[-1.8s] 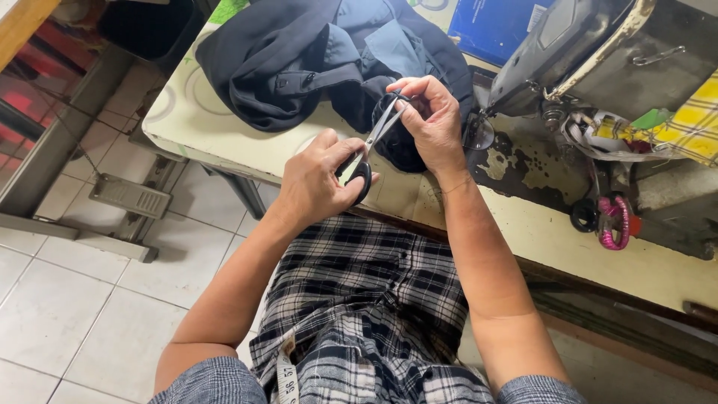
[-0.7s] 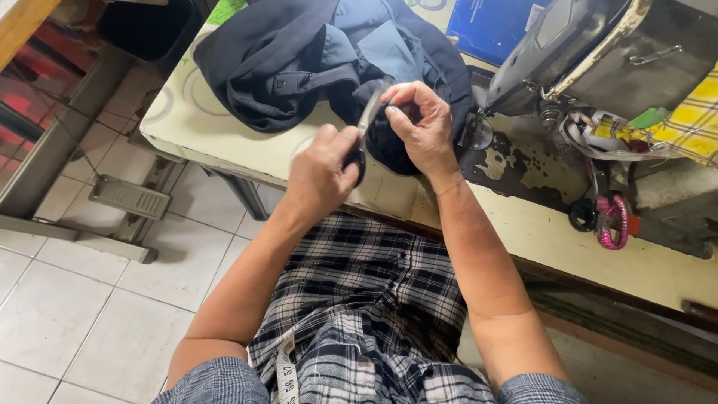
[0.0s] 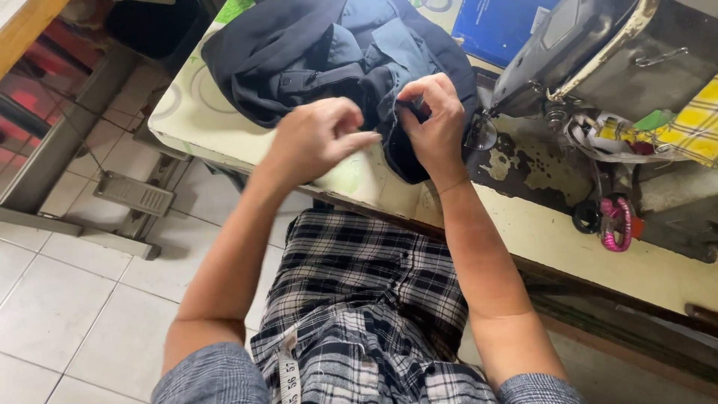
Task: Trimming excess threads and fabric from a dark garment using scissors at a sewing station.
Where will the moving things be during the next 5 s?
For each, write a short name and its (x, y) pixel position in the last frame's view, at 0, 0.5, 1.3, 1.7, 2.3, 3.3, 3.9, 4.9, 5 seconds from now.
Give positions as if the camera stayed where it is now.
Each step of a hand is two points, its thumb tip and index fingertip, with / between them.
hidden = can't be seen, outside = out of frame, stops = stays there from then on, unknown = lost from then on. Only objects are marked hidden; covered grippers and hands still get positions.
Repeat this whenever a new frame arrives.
left hand: (377, 142)/(359, 127) (384, 108)/(385, 112) (393, 121)/(388, 125) (389, 140)/(398, 135) (394, 108)/(374, 116) (401, 142)/(401, 144) (394, 121)/(370, 119) (410, 143)/(400, 152) (405, 143)/(397, 151)
right hand: (397, 104)/(397, 97) (392, 105)/(398, 92) (406, 100)/(405, 98) (425, 91)/(412, 93) (398, 99)/(405, 92) (413, 108)/(400, 97) (410, 107)/(398, 90) (411, 102)/(401, 98) (412, 99)/(401, 97)

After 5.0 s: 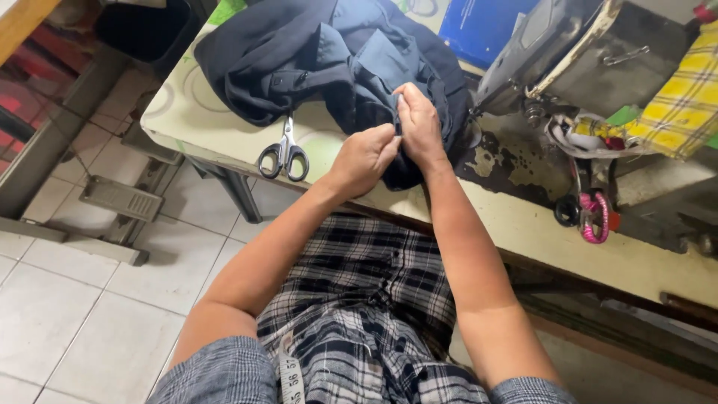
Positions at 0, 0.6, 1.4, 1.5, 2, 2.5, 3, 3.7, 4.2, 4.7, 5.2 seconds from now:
dark navy garment: (340, 65) (348, 64) (358, 59) (351, 55) (335, 57) (335, 51) (337, 52) (339, 52) (333, 55) stops
left hand: (398, 140)/(390, 148) (391, 115)/(381, 115) (396, 119)/(396, 127) (394, 116)/(395, 124) (381, 109)/(377, 117) (382, 111)/(387, 109) (381, 106)/(386, 110) (389, 120)/(389, 121) (379, 119)/(375, 112) (361, 117)/(371, 91) (364, 124)/(370, 105)
right hand: (403, 98)/(393, 96) (398, 105)/(393, 81) (399, 110)/(399, 103) (394, 105)/(394, 100) (383, 95)/(380, 93) (384, 98)/(380, 93) (384, 100)/(374, 91) (387, 110)/(376, 105) (387, 96)/(382, 92) (382, 101)/(385, 92) (387, 103)/(383, 93)

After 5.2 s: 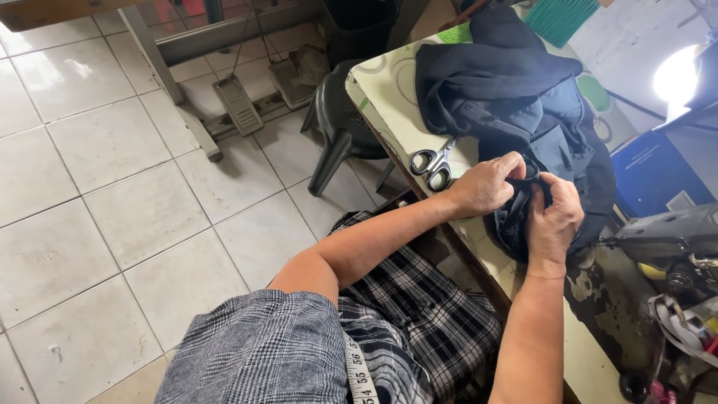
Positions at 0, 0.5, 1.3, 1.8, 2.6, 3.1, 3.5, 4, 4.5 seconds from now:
black-handled scissors: (440, 157) (440, 157) hidden hidden (485, 172) (459, 164) (465, 116) (558, 140) (540, 110)
dark navy garment: (523, 122) (523, 127) (563, 127) (541, 138) (576, 148) (567, 149) (570, 164) (570, 164) (558, 154)
left hand: (504, 187)/(522, 177) (520, 174)/(524, 162) (652, 68)/(622, 86) (579, 124)/(600, 118) (495, 173)/(486, 172) (440, 161)/(448, 159) (453, 148)/(475, 121) (554, 172)/(556, 152) (568, 129)/(550, 114)
right hand: (536, 185)/(540, 176) (548, 183)/(553, 178) (595, 192)/(592, 185) (548, 171)/(556, 165) (600, 190)/(601, 188) (573, 179)/(582, 178) (559, 191)/(628, 166) (533, 191)/(605, 167) (558, 190)/(565, 190)

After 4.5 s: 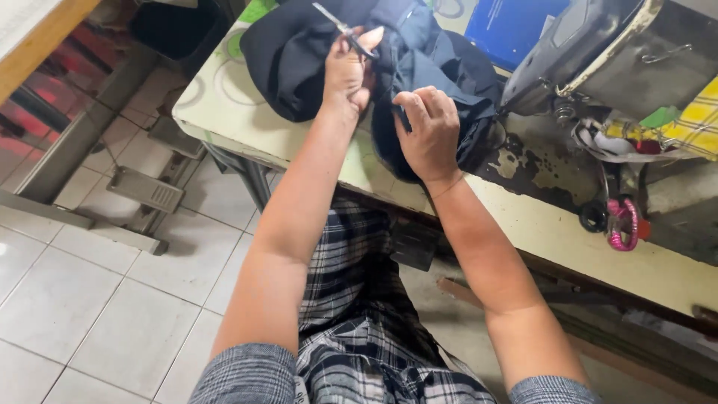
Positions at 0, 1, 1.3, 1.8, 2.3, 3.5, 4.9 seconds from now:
black-handled scissors: (346, 33) (383, 45) (352, 31) (358, 38) (339, 40) (369, 117) (370, 102)
dark navy garment: (381, 67) (363, 43) (362, 53) (370, 52) (365, 48) (368, 47) (360, 53)
left hand: (381, 33)/(360, 28) (406, 74)/(394, 39) (382, 58)/(365, 43) (389, 65)/(372, 52) (371, 67)/(350, 47) (386, 145)/(365, 125) (368, 126)/(370, 108)
right hand: (399, 104)/(399, 102) (412, 59)/(428, 35) (399, 71)/(412, 49) (414, 60)/(411, 68) (395, 79)/(400, 56) (394, 78)/(403, 55) (376, 96)/(379, 74)

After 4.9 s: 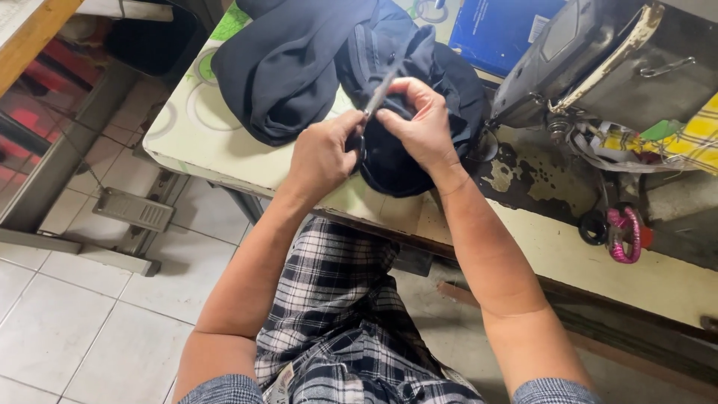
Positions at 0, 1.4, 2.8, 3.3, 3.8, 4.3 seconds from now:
black-handled scissors: (367, 119) (342, 70) (363, 146) (365, 148) (358, 150) (360, 151)
left hand: (365, 145)/(366, 126) (373, 93)/(358, 86) (384, 175)/(357, 158) (387, 177)/(363, 162) (379, 180)/(355, 167) (379, 181)/(356, 167)
right hand: (373, 114)/(375, 91) (384, 112)/(380, 92) (385, 104)/(389, 84) (382, 105)/(391, 76) stops

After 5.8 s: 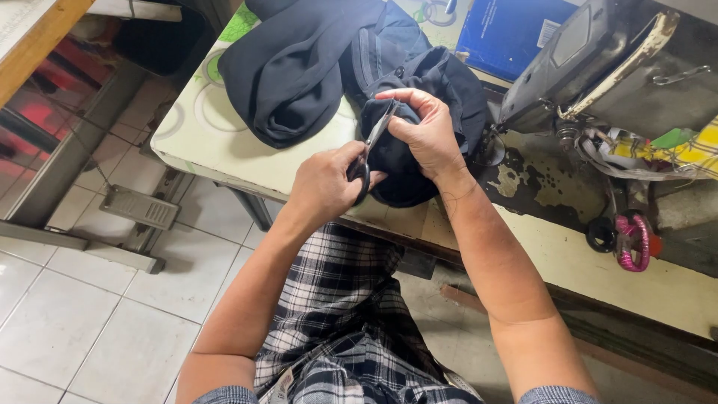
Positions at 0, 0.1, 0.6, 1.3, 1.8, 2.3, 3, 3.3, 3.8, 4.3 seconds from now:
black-handled scissors: (368, 148) (369, 148) (366, 152) (370, 152) (373, 150) (325, 122) (295, 127) stops
left hand: (383, 177)/(367, 160) (383, 176)/(370, 159) (379, 177)/(366, 163) (380, 178)/(368, 169) (382, 178)/(376, 172) (354, 147)/(321, 126) (399, 140)/(366, 110) (390, 117)/(373, 124) (406, 135)/(389, 148) (366, 123)/(372, 90)
right hand: (383, 122)/(381, 94) (383, 119)/(383, 92) (384, 118)/(385, 97) (384, 115)/(387, 97) (386, 117)/(391, 100) (379, 111)/(406, 67) (378, 106)/(408, 73) (395, 109)/(410, 70) (413, 118)/(412, 79) (380, 117)/(406, 83)

